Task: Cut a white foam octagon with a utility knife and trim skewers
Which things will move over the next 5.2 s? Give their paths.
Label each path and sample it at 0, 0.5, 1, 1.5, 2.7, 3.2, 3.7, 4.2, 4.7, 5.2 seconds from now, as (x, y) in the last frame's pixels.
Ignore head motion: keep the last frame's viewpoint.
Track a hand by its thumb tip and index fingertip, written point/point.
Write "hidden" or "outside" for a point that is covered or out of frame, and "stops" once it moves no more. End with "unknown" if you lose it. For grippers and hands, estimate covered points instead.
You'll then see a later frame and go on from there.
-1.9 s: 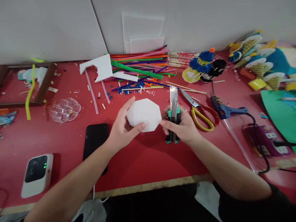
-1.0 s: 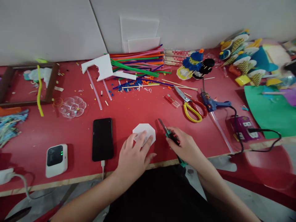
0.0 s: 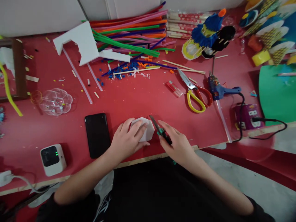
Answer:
white foam octagon: (142, 129) (145, 130) (144, 130) (144, 130) (143, 130) (143, 130) (143, 131) (143, 131) (141, 132) (136, 123)
green and black utility knife: (164, 136) (164, 136) (165, 138) (164, 137) (164, 138) (164, 140) (168, 147) (177, 144) (162, 113) (144, 74)
white foam sliver: hidden hidden hidden hidden hidden hidden hidden (154, 124) (151, 112) (140, 78)
left hand: (146, 143)/(146, 126) (149, 138)/(149, 125) (147, 140)/(151, 126) (148, 139)/(150, 126) (150, 139)/(150, 127) (149, 139)/(149, 127) (150, 140)/(150, 127) (149, 139)/(149, 126) (146, 143)/(136, 121) (131, 124)/(126, 109)
right hand: (162, 137)/(156, 122) (162, 137)/(153, 125) (164, 138)/(152, 127) (164, 139)/(152, 127) (163, 138)/(152, 128) (164, 141)/(153, 129) (168, 148)/(157, 135) (173, 145)/(169, 131) (155, 115)/(158, 112) (143, 78)/(141, 72)

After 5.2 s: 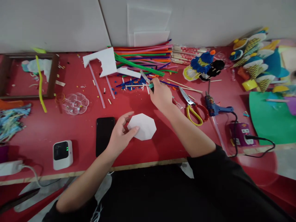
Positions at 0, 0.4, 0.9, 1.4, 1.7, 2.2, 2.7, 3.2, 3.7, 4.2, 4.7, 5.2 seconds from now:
white foam octagon: (142, 127) (140, 108) (148, 106) (152, 106) (152, 106) (149, 108) (146, 116) (146, 115) (149, 112) (147, 111) (146, 111) (152, 115)
green and black utility knife: (152, 88) (167, 107) (168, 109) (171, 110) (172, 109) (170, 110) (166, 115) (166, 113) (168, 111) (167, 111) (167, 111) (169, 110)
left hand: (138, 127)/(134, 115) (135, 111)/(127, 103) (134, 110)/(133, 101) (143, 120)/(137, 100) (144, 120)/(138, 100) (141, 118)/(137, 101) (132, 109)/(133, 108) (134, 111)/(135, 106) (137, 113)/(137, 103) (145, 119)/(137, 100) (139, 114)/(134, 101) (143, 119)/(140, 103)
right hand: (151, 91)/(150, 86) (159, 103)/(161, 102) (161, 106)/(163, 104) (167, 105)/(169, 103) (168, 106)/(170, 104) (163, 109)/(167, 106) (157, 120)/(162, 116) (157, 117)/(162, 114) (161, 110)/(166, 108) (161, 111)/(164, 109) (158, 109)/(161, 109) (165, 106)/(165, 106)

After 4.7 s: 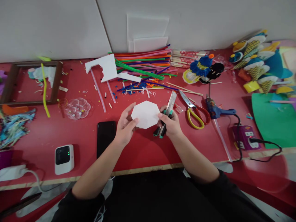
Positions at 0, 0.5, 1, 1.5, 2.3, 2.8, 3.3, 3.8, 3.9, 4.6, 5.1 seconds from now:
white foam octagon: (146, 115) (152, 119) (144, 112) (156, 98) (143, 109) (147, 129) (147, 134) stops
green and black utility knife: (166, 115) (169, 114) (167, 114) (173, 113) (165, 118) (173, 135) (170, 140) (165, 140) stops
left hand: (139, 119)/(135, 105) (143, 123)/(140, 107) (145, 121)/(133, 101) (138, 115)/(132, 103) (132, 112)/(132, 109) (142, 122)/(143, 113) (150, 147)/(157, 142) (149, 145)/(155, 133) stops
right hand: (158, 113)/(161, 112) (165, 110)/(165, 109) (163, 110)/(162, 110) (164, 108)/(170, 109) (156, 116)/(161, 112) (170, 134)/(168, 128) (169, 142)/(162, 131) (163, 142)/(155, 132) stops

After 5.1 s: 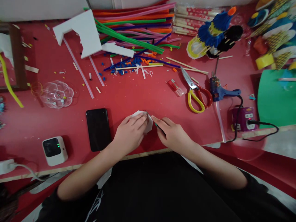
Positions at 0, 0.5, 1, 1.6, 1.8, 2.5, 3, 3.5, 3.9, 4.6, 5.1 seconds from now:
green and black utility knife: (160, 129) (161, 130) (163, 131) (169, 141) (178, 140) (156, 82) (172, 97) (169, 122) (167, 129) (166, 130) (166, 131)
white foam sliver: hidden hidden hidden (160, 121) (160, 121) (143, 72) (148, 75) stops
left hand: (143, 132)/(148, 121) (141, 132)/(148, 120) (142, 131)/(149, 120) (146, 132)/(149, 119) (146, 131)/(148, 119) (152, 142)/(156, 136) (144, 136)/(142, 114) (150, 134)/(151, 120) (148, 130)/(152, 119) stops
right hand: (160, 128)/(152, 118) (160, 130)/(151, 119) (163, 134)/(154, 122) (169, 143)/(160, 131) (171, 139)/(168, 130) (148, 83)/(147, 78) (166, 101)/(167, 92) (168, 126)/(163, 116) (166, 129)/(158, 118) stops

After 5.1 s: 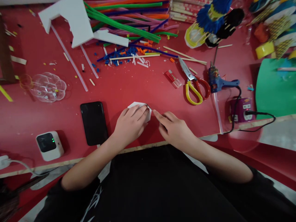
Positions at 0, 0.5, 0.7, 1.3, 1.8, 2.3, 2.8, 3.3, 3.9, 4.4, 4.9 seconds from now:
green and black utility knife: (162, 124) (161, 123) (161, 123) (165, 127) (170, 130) (163, 120) (160, 123) (160, 123) (160, 124) (159, 125) (159, 127)
right hand: (162, 124)/(152, 113) (161, 122)/(151, 111) (161, 123)/(151, 111) (165, 128)/(155, 116) (170, 132)/(162, 119) (163, 122)/(155, 109) (159, 124)/(150, 113) stops

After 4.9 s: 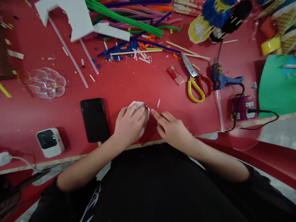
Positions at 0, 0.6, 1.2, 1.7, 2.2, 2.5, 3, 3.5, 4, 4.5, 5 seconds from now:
green and black utility knife: (160, 124) (159, 122) (163, 129) (172, 125) (150, 73) (146, 51) (162, 113) (159, 119) stops
short white foam sliver: (159, 103) (159, 103) (159, 103) (159, 103) (139, 74) (135, 54) hidden hidden hidden hidden hidden
short white foam sliver: hidden hidden hidden (155, 114) (139, 75) (135, 56) hidden hidden hidden hidden hidden
left hand: (142, 122)/(148, 111) (143, 121)/(148, 110) (145, 123)/(147, 109) (145, 122)/(142, 107) (143, 131)/(147, 120) (147, 128)/(144, 110) (146, 126)/(148, 114) (144, 123)/(146, 110) stops
right hand: (159, 123)/(150, 111) (158, 121)/(149, 110) (163, 128)/(154, 115) (165, 126)/(162, 120) (143, 75)/(143, 72) (138, 51)/(139, 51) (161, 116)/(153, 104) (159, 122)/(149, 111) stops

